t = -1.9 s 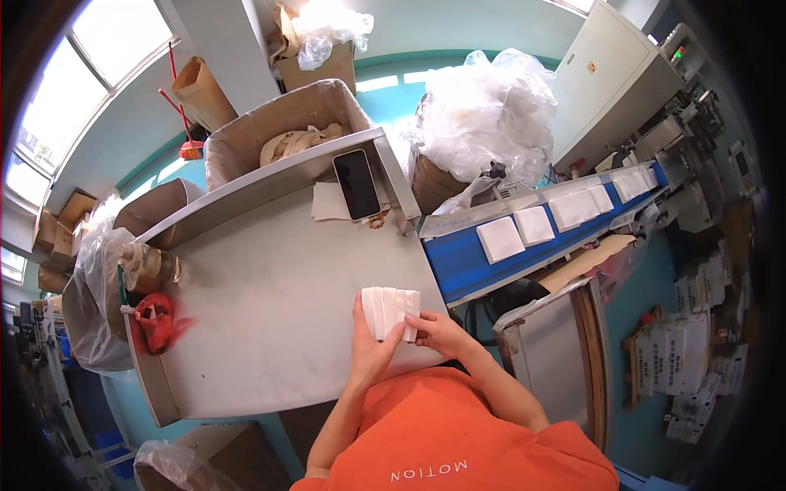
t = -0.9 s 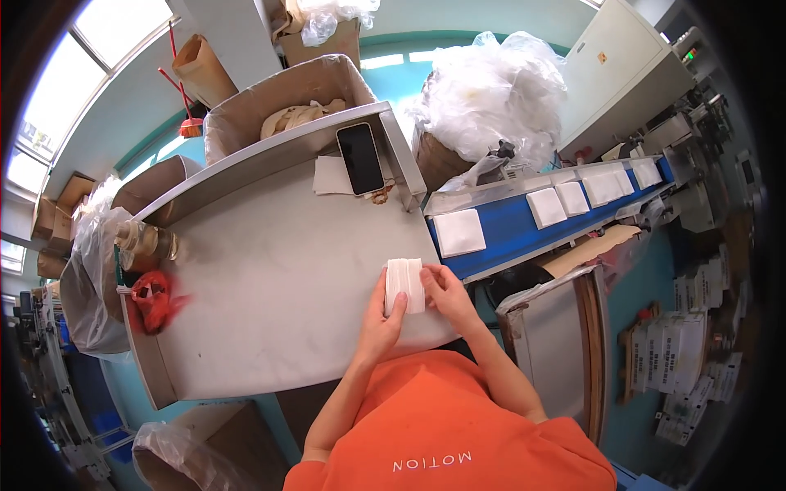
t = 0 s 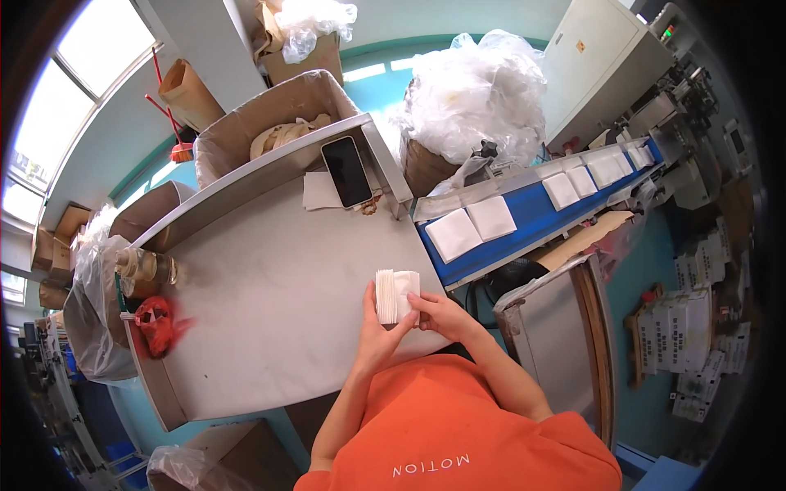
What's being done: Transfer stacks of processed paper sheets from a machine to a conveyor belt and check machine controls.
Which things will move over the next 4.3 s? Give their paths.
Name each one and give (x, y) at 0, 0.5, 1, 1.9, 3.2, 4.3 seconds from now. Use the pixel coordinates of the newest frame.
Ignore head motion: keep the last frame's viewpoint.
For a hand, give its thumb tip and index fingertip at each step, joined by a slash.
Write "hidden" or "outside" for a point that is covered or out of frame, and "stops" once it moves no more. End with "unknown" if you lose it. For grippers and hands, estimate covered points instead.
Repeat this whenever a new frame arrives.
small stack of white folded napkins: (397, 297) (331, 300) hidden hidden hidden hidden
tape-wrapped cylindrical weight: hidden hidden (574, 457) (579, 460) (600, 460) hidden
left hand: (407, 310)/(380, 283) (319, 306)/(316, 294) (435, 235)/(421, 218) (554, 458)/(574, 450) (582, 461)/(598, 454) (380, 308)/(376, 294)
right hand: (410, 295)/(401, 301) (437, 261)/(432, 260) (455, 367)/(452, 366) (582, 487)/(587, 485) (596, 474)/(602, 481) (406, 326)/(437, 285)

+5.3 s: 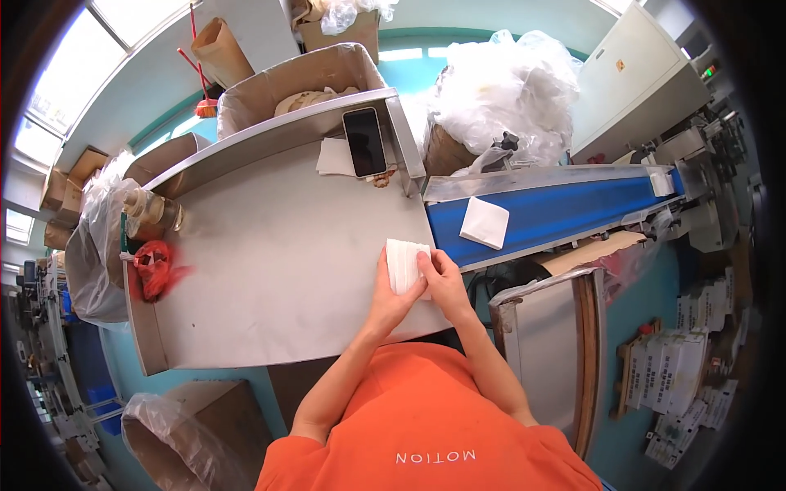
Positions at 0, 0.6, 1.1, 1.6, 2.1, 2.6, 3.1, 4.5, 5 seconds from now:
single white tissue: (333, 157) (333, 157) (333, 157) (333, 157) (333, 158) (447, 308) (496, 403) hidden hidden
left hand: (420, 276)/(393, 246) (416, 273)/(394, 247) (424, 274)/(403, 247) (360, 211)/(350, 205) (318, 166)/(313, 172) (417, 305)/(414, 296) (176, 463)/(122, 400) (289, 429)/(186, 378) (358, 456)/(284, 480)
right hand: (420, 257)/(418, 258) (428, 270)/(422, 271) (429, 264)/(423, 264) (461, 253)/(451, 256) (424, 279)/(419, 278) (439, 315)/(436, 283) (595, 339)/(587, 338) outside unknown

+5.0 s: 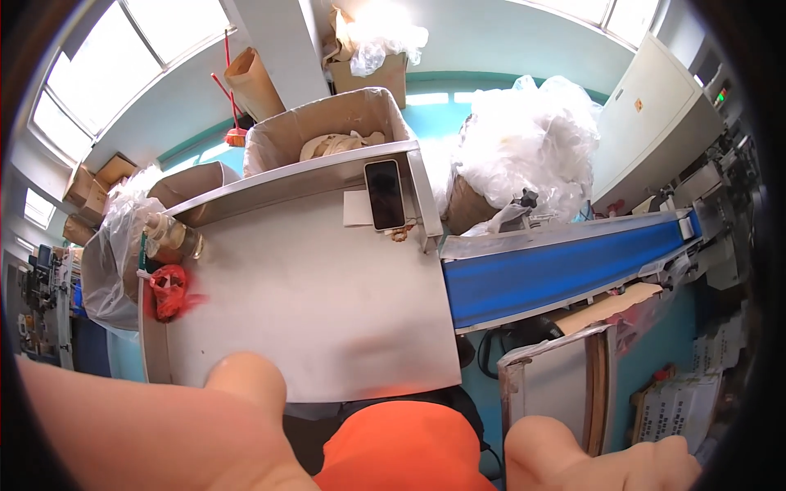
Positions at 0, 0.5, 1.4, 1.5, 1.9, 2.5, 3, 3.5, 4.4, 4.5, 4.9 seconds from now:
single white tissue: hidden hidden hidden hidden hidden hidden hidden hidden (297, 214) (302, 207) (317, 194)
left hand: outside outside (340, 447)/(243, 467) (342, 427)/(263, 447) (367, 319)/(353, 301) (372, 317)/(359, 297) (370, 322)/(357, 303) (373, 319)/(360, 300) (313, 220)/(302, 223) (317, 214)/(295, 208) (465, 346)/(474, 330)

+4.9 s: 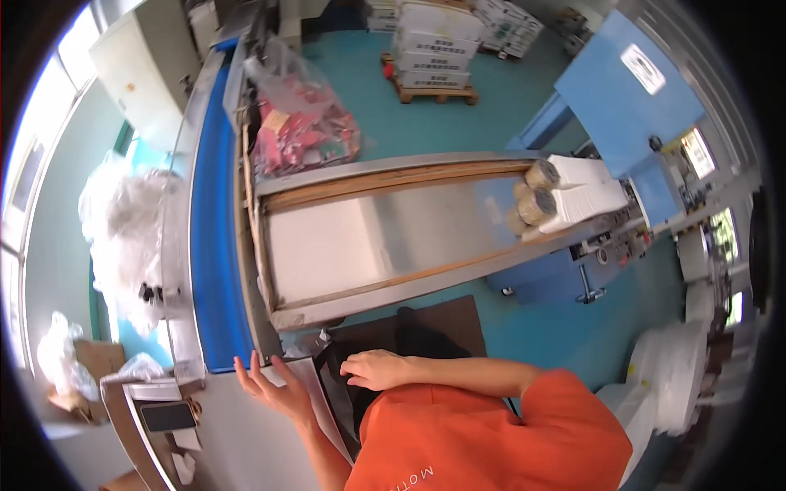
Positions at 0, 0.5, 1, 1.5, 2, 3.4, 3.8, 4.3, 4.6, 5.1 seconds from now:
tape-wrapped cylindrical weight: (537, 206) (537, 206) (532, 208) (490, 188) (490, 188) (490, 188) (490, 188) (490, 188) (492, 186) (574, 206)
long row of white folded napkins: (583, 204) (583, 204) (583, 202) (573, 207) (553, 211) (347, 300) (304, 451) (263, 429) (274, 421) (251, 419)
left hand: (273, 363)/(255, 358) (456, 284)/(462, 270) (535, 230)/(536, 199) (528, 216)/(516, 216) (529, 223)/(508, 205) (305, 359)/(267, 345) (349, 481)/(341, 484) (316, 448)/(307, 442) (296, 435)/(294, 432) (293, 439)/(265, 451)
right hand: (350, 383)/(347, 374) (498, 263)/(499, 254) (548, 232)/(549, 225) (569, 224)/(576, 211) (600, 206)/(605, 203) (420, 285)/(410, 237) (276, 410)/(249, 392) (305, 322)/(294, 309) (473, 196)/(483, 167) (561, 215)/(578, 197)

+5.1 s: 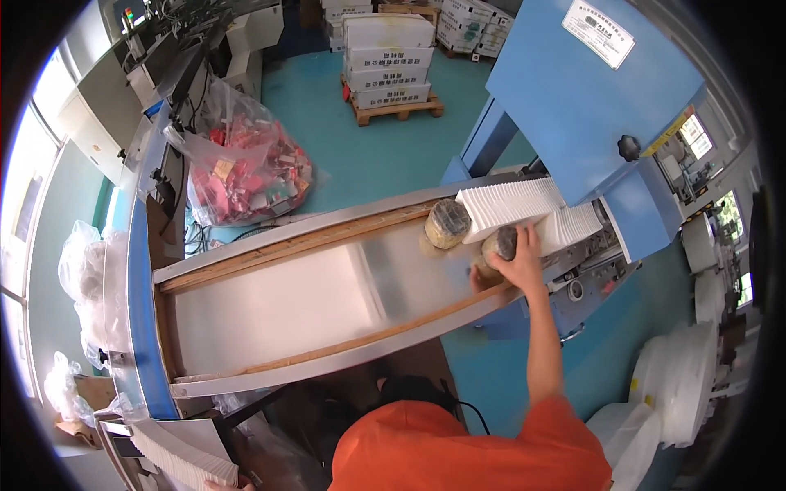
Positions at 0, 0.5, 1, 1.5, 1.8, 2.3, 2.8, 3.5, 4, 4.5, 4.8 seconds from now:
long row of white folded napkins: (184, 455) (188, 462) (195, 456) (200, 457) (213, 468) outside (215, 490) (213, 487) (218, 486) (209, 476) (211, 469)
left hand: (230, 473)/(212, 480) (227, 480)/(221, 476) outside/(238, 485) (142, 421)/(128, 430) (190, 490)/outside outside outside outside outside outside outside
right hand: (494, 256)/(520, 228) (318, 354)/(316, 344) (231, 462)/(248, 455) (232, 465)/(242, 441) (208, 439)/(207, 421) (185, 430)/(190, 428) (173, 432)/(183, 436) (188, 430)/(194, 431) (191, 431)/(198, 432) (180, 422)/(190, 426) (189, 396)/(192, 397)

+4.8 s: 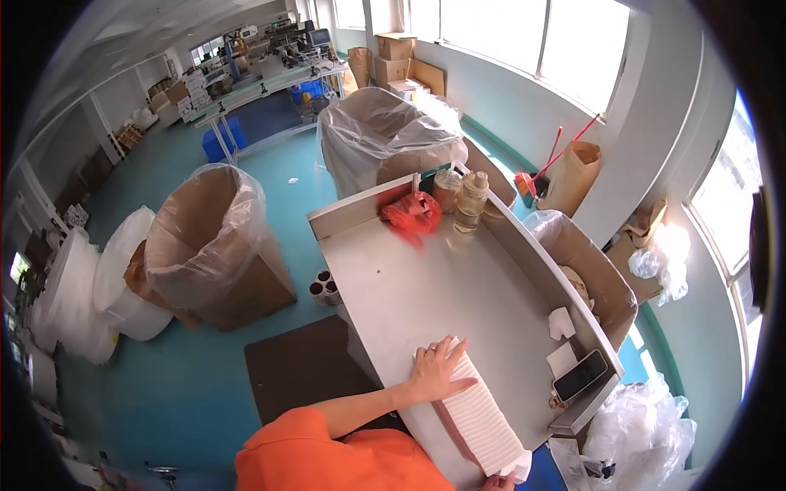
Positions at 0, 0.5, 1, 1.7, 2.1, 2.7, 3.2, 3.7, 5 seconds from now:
right hand: (504, 475)/(504, 467) (496, 464)/(503, 456) (502, 460)/(504, 453) (510, 464)/(511, 457) (507, 461)/(503, 451) (503, 458)/(502, 449) (511, 452)/(508, 446) (497, 453)/(510, 447) (507, 452)/(500, 444)

